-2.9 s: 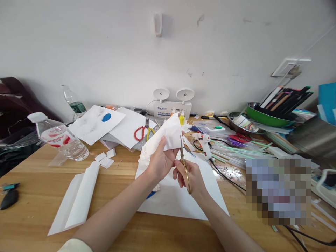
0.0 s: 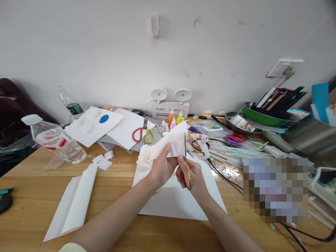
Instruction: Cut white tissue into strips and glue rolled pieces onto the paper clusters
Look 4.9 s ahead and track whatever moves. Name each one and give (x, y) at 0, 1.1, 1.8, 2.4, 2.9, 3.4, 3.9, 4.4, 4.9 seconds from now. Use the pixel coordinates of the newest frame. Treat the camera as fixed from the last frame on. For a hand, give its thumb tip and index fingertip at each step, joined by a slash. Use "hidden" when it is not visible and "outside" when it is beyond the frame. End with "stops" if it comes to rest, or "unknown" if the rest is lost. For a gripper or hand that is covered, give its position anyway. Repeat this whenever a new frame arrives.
white tissue sheet: (172, 141) (178, 146) (179, 147) (178, 146) (178, 145) (164, 145) (159, 153) (155, 156) (158, 161)
gold-handled scissors: (186, 161) (192, 158) (192, 158) (193, 156) (192, 155) (191, 159) (184, 160) (181, 163) (182, 164)
left hand: (172, 143)/(188, 141) (178, 148)/(191, 158) (178, 150)/(191, 171) unknown
right hand: (178, 155)/(180, 175) (184, 153)/(184, 172) (186, 153)/(186, 172) (185, 151)/(187, 170) (185, 151)/(185, 172) (184, 157)/(180, 177) (177, 159)/(177, 172) (173, 160)/(175, 173) (174, 161)/(177, 177)

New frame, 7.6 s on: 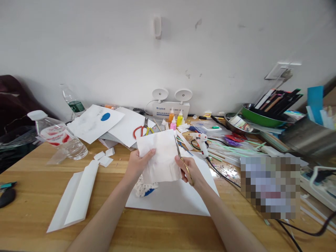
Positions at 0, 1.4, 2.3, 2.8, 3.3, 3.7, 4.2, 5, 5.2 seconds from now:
white tissue sheet: (159, 156) (159, 157) (163, 162) (162, 161) (162, 161) (161, 161) (160, 160) (154, 131) (151, 124)
left hand: (155, 150)/(153, 149) (154, 149)/(152, 149) (160, 154)/(159, 155) (159, 153)/(159, 153) (159, 153)/(159, 154) (159, 153)/(158, 154) (157, 152)/(157, 153) (144, 126)/(143, 123) (142, 120)/(143, 117)
right hand: (175, 155)/(181, 170) (173, 155)/(179, 172) (178, 153)/(181, 170) (178, 151)/(182, 168) (180, 152)/(184, 172) (180, 152)/(185, 171) (178, 152)/(183, 169) (180, 153)/(174, 164) (177, 157)/(172, 168)

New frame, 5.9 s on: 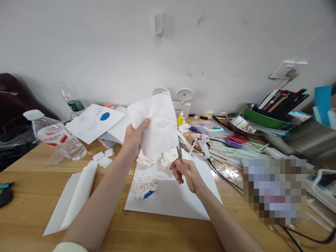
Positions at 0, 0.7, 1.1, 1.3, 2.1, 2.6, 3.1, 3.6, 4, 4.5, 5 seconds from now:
white tissue sheet: (156, 124) (159, 125) (158, 125) (158, 126) (155, 126) (156, 126) (163, 132) (164, 132) (163, 132) (163, 132) (168, 139)
gold-handled scissors: (183, 165) (184, 164) (183, 163) (183, 163) (181, 161) (181, 163) (186, 162) (186, 160) (186, 158) (185, 158) (190, 159)
left hand: (148, 119)/(150, 117) (152, 121)/(153, 119) (151, 120)/(151, 119) (151, 120)/(151, 119) (149, 120)/(149, 119) (150, 120)/(151, 120) (158, 125)/(158, 124) (159, 125)/(159, 125) (159, 125)/(159, 125) (159, 125)/(158, 124) (166, 129)/(166, 130)
right hand: (176, 159)/(172, 170) (178, 157)/(173, 170) (178, 156)/(177, 173) (177, 156)/(176, 173) (174, 158)/(173, 171) (174, 159)/(174, 174) (182, 157)/(177, 174) (182, 154)/(179, 173) (180, 155)/(177, 170) (178, 156)/(175, 169) (187, 154)/(182, 176)

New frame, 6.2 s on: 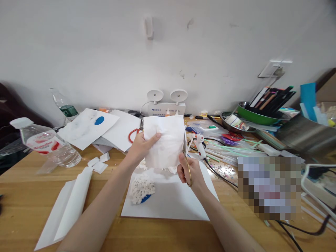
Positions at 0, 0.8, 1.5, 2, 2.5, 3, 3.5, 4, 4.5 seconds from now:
white tissue sheet: (164, 141) (165, 143) (167, 145) (168, 147) (167, 146) (166, 147) (166, 151) stops
left hand: (162, 133)/(163, 133) (162, 134)/(162, 135) (164, 138)/(164, 140) (164, 140)/(165, 141) (165, 139)/(164, 141) (164, 139)/(164, 142) (165, 143)/(165, 144) (166, 147)/(164, 151) (166, 146)/(164, 149)
right hand: (179, 153)/(182, 174) (182, 153)/(182, 175) (183, 152)/(183, 171) (184, 151)/(184, 167) (182, 151)/(184, 170) (182, 152)/(183, 171) (185, 152)/(184, 172) stops

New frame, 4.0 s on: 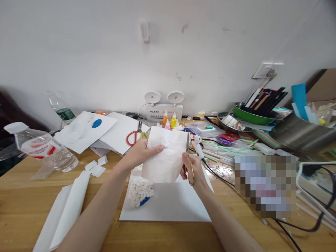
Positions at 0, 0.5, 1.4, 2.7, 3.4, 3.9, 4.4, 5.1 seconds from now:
white tissue sheet: (165, 154) (165, 154) (158, 143) (149, 131) (148, 131) (147, 130) (148, 132) (155, 138)
gold-handled scissors: (188, 156) (187, 154) (188, 154) (177, 165) (177, 164) (175, 163) (177, 165) (180, 164)
left hand: (163, 149)/(162, 152) (164, 148)/(161, 151) (156, 137)/(156, 136) (144, 126)/(145, 124) (142, 126)/(143, 123) (141, 126)/(142, 124) (143, 127)/(144, 125) (152, 132)/(153, 130)
right hand: (183, 151)/(184, 170) (181, 151)/(185, 171) (185, 150)/(177, 164) (172, 163)/(168, 173) (171, 162)/(170, 177) (167, 164)/(167, 174) (172, 162)/(169, 178) (175, 161)/(175, 179)

